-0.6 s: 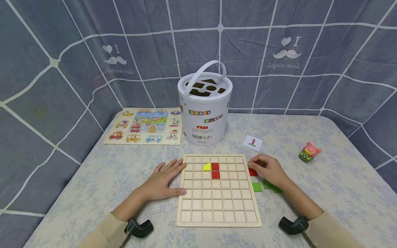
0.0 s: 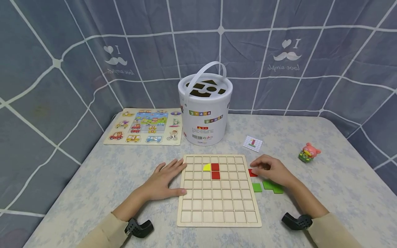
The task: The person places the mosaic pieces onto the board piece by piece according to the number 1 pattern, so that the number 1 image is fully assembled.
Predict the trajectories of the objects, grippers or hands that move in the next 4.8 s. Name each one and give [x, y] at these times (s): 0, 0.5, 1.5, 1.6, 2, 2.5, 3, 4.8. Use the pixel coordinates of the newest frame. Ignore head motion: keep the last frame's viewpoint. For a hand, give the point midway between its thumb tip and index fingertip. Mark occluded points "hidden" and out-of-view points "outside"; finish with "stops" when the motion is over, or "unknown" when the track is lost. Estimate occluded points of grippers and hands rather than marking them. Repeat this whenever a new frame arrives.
red square tile: [252, 173] [253, 172] [253, 171] [253, 171] [253, 171] [249, 172] [242, 173] [217, 182]
right hand: [250, 169] [251, 173] [251, 170] [251, 170] [251, 169] [247, 169] [239, 171] [215, 181]

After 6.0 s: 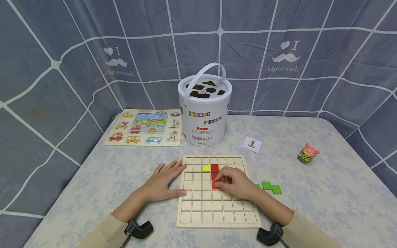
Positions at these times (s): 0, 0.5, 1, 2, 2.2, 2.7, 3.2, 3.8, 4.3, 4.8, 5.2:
green square tile: [257, 186] [257, 186] [257, 186] [257, 186] [257, 186] [257, 186] [257, 189] [257, 186] [257, 184] [254, 182] [244, 183]
right hand: [213, 185] [213, 186] [214, 185] [236, 176] [242, 175] [252, 176] [252, 185] [253, 187] [254, 183] [251, 180] [241, 181]

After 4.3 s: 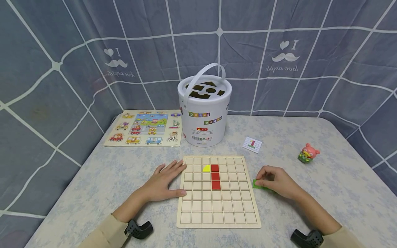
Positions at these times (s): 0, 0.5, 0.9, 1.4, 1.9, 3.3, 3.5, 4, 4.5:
green square tile: [257, 184] [254, 182] [244, 183] [236, 184] [227, 186] [206, 195] stops
right hand: [254, 183] [251, 180] [241, 181] [233, 183] [224, 185] [203, 195] stops

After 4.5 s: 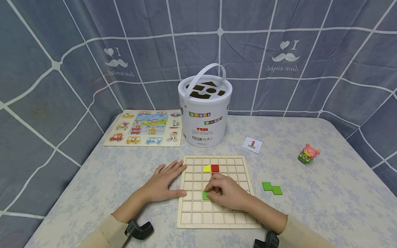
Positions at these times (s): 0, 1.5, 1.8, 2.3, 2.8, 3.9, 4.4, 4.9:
green square tile: [267, 186] [267, 186] [267, 186] [267, 186] [268, 186] [262, 184] [252, 183] [242, 184]
right hand: [204, 195] [247, 182] [256, 180] [263, 182] [264, 187] [260, 181] [249, 180] [239, 181]

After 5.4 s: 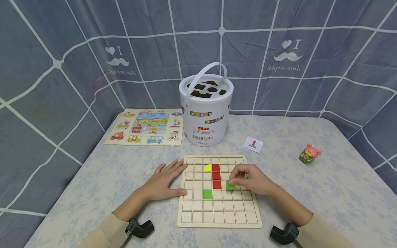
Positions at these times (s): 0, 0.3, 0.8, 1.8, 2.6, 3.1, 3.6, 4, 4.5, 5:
green square tile: [231, 185] [224, 189] [218, 194] stops
right hand: [228, 183] [221, 187] [214, 193] [214, 194] [220, 190] [237, 186] [253, 182] [263, 181] [269, 181] [274, 184]

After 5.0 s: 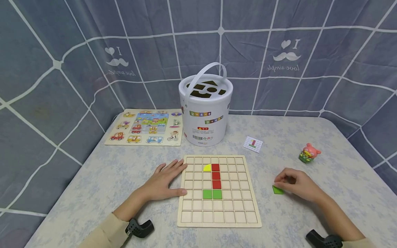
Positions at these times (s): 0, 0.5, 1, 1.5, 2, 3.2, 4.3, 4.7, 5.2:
green square tile: [278, 190] [277, 189] [278, 189] [277, 188] [274, 187] [250, 188] [228, 191] stops
right hand: [274, 184] [274, 189] [276, 188] [276, 184] [273, 184] [248, 185] [226, 189] [225, 191] [225, 193]

